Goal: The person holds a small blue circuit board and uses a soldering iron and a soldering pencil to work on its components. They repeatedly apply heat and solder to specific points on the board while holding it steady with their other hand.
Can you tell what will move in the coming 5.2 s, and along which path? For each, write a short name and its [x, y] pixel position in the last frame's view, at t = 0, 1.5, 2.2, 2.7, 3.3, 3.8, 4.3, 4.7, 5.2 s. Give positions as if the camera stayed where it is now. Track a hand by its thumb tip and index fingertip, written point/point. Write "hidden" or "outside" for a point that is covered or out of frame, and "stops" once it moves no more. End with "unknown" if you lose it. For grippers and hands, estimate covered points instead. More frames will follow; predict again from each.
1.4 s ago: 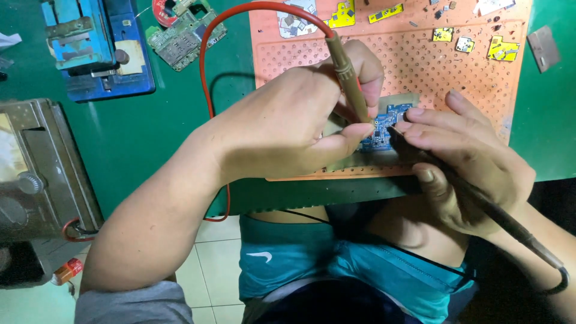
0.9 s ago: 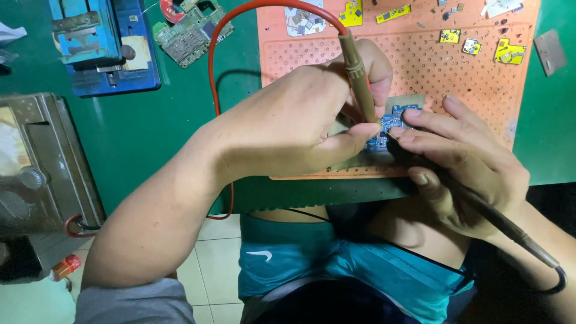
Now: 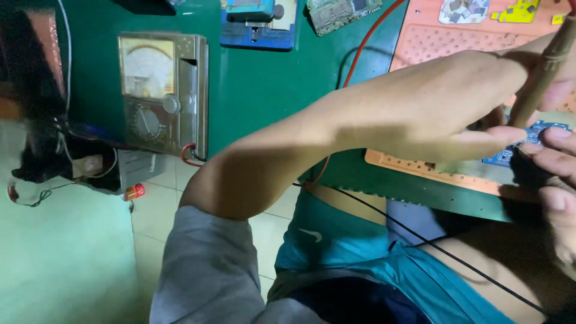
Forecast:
small blue circuit board: [527, 142] [537, 135] [530, 142] [543, 136] [543, 136] [534, 140] [535, 144] [553, 135] [563, 133]
test probe with red tip and red cable: [543, 74] [534, 69] [544, 73] [538, 66] [538, 46] [517, 66] [523, 65] [527, 57] [536, 51]
test probe with black tip and black cable: hidden outside [569, 187] outside outside outside outside outside outside
left hand: [521, 136]/[481, 120] [533, 127]/[541, 109] [526, 136]/[501, 127] [548, 130]/[515, 125] [546, 102]/[568, 66] [537, 102]/[552, 66] [529, 115]/[550, 77] [548, 117]/[549, 73] [541, 126]/[557, 90]

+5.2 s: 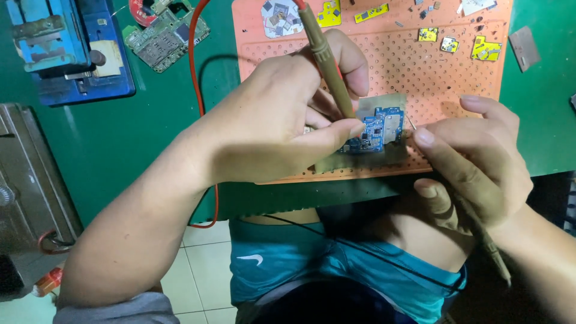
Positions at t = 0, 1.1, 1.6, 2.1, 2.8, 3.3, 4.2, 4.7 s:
small blue circuit board: [373, 131] [403, 142] [402, 141] stops
test probe with red tip and red cable: [328, 65] [320, 81] [320, 86] [321, 86] [319, 87] [319, 88] stops
test probe with black tip and black cable: [461, 202] [480, 203] [479, 203] [473, 201] stops
left hand: [358, 128]/[355, 96] [357, 125]/[346, 105] [358, 133]/[350, 118] [360, 131]/[353, 115] [359, 138]/[352, 115] [358, 134]/[352, 116] [356, 140]/[347, 119] [353, 140]/[349, 120]
right hand: [430, 188]/[422, 136] [445, 175]/[434, 138] [445, 174]/[432, 136] [435, 171]/[428, 136] [435, 172]/[427, 136] [432, 175]/[426, 136] [431, 176]/[423, 134] [427, 176]/[422, 135]

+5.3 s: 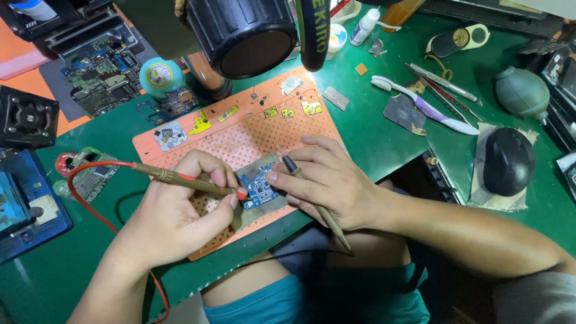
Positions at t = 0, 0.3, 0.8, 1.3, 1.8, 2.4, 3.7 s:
small blue circuit board: [259, 187] [260, 188] [259, 187] [260, 189] [258, 189] [259, 192] [272, 184]
test probe with black tip and black cable: [315, 201] [304, 193] [304, 193] [304, 195] [303, 195] [306, 196] [338, 181]
left hand: [235, 199]/[219, 190] [235, 199]/[223, 190] [232, 199]/[233, 188] [237, 191]/[231, 175] [239, 197]/[233, 176] [236, 197]/[234, 177] [244, 191]/[243, 176]
right hand: [288, 195]/[271, 178] [279, 192]/[271, 174] [280, 190]/[270, 176] [281, 191]/[271, 176] [280, 191]/[269, 176] [282, 194]/[274, 180] [302, 191]/[307, 160]

